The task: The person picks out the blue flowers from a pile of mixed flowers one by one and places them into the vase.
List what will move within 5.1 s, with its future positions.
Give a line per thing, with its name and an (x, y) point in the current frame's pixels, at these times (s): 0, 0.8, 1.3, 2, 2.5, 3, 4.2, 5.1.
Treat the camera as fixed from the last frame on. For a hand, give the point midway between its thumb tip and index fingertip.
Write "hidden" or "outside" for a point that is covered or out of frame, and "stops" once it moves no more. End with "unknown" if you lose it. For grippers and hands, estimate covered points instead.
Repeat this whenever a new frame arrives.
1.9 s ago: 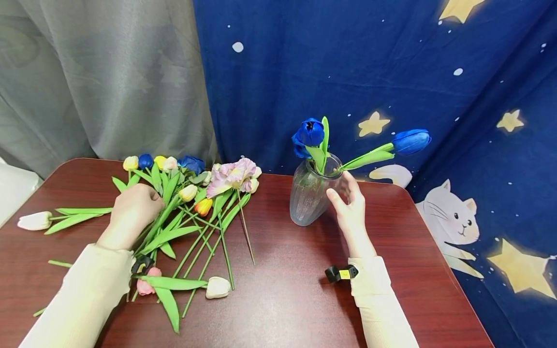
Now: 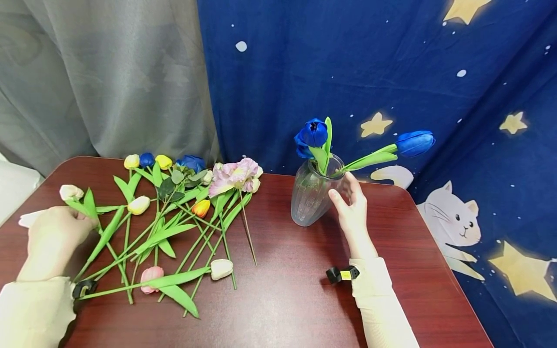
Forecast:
blue rose with leafy stem: (178, 178) (178, 178) (178, 178) (178, 178) (178, 179) (178, 178) (167, 157) (155, 120)
cream tulip with long stem: (104, 239) (144, 203) stops
left hand: (76, 228) (94, 216) (133, 206) (146, 223) (144, 226) (142, 223) (138, 210) (133, 186)

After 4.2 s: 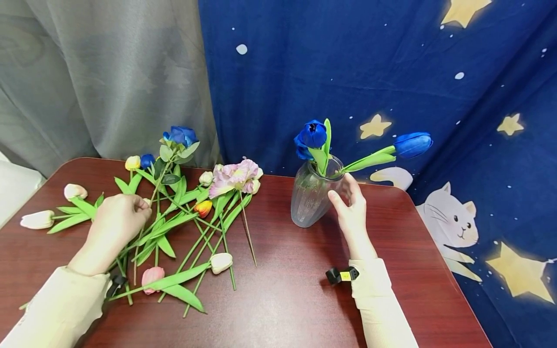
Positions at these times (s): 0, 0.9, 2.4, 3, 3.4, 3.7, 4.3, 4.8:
blue rose with leafy stem: (169, 158) (157, 121) (147, 83) (198, 95) (219, 105) (233, 112) (267, 121) (301, 131)
left hand: (139, 211) (134, 186) (154, 166) (198, 178) (216, 189) (224, 194) (243, 205) (263, 214)
right hand: (334, 183) (333, 183) (333, 184) (333, 185) (334, 184) (332, 183) (340, 191) (299, 206)

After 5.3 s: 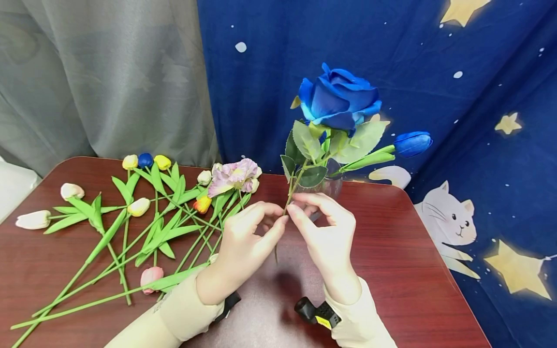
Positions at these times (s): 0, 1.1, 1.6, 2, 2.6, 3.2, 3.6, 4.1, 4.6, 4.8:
blue rose with leafy stem: (320, 134) (387, 132) (489, 143) (498, 157) (496, 130) (468, 84) (398, 87) (365, 99) (351, 108) (346, 116)
left hand: (279, 219) (283, 204) (291, 197) (299, 185) (310, 178) stops
right hand: (287, 204) (327, 195) (376, 190) (400, 180) (415, 149) (372, 136) (346, 144) (333, 153) (329, 160) (330, 162)

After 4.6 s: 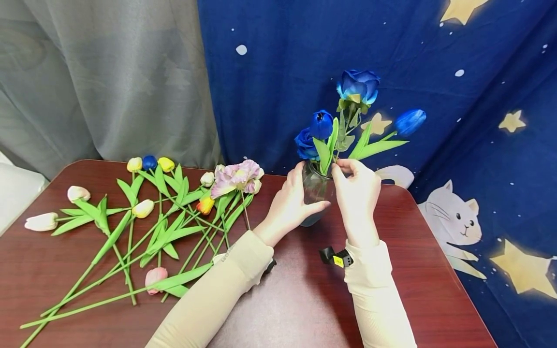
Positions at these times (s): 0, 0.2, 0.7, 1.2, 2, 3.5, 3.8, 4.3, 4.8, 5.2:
left hand: (311, 182) (311, 182) (311, 181) (312, 181) (312, 182) (271, 199) (247, 206) (215, 213) (203, 222) (203, 224)
right hand: (331, 161) (331, 162) (345, 166) (343, 171) (333, 176) stops

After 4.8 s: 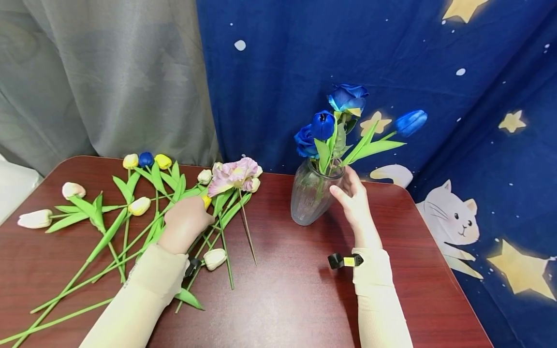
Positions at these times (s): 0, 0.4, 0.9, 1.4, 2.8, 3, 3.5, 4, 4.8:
small blue tulip: (157, 179) (157, 179) (158, 179) (162, 173) (154, 137) (149, 125) (165, 131) (188, 132) (168, 107)
orange-yellow tulip: (205, 202) (204, 204) (202, 202) (196, 184) (178, 156) (173, 152) (200, 161) (211, 160) (170, 143)
left hand: (201, 220) (200, 222) (200, 219) (198, 208) (186, 179) (184, 177) (208, 184) (220, 187) (184, 175)

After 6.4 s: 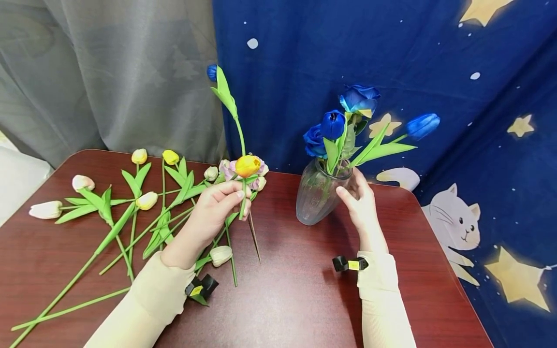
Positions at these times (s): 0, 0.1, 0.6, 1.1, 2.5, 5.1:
small blue tulip: (235, 116) (236, 116) (237, 118) (237, 119) (233, 118) (243, 125)
left hand: (241, 198) (243, 198) (245, 200) (247, 201) (245, 200) (255, 209)
right hand: (340, 177) (341, 176) (352, 171) (371, 180) (226, 217) unknown

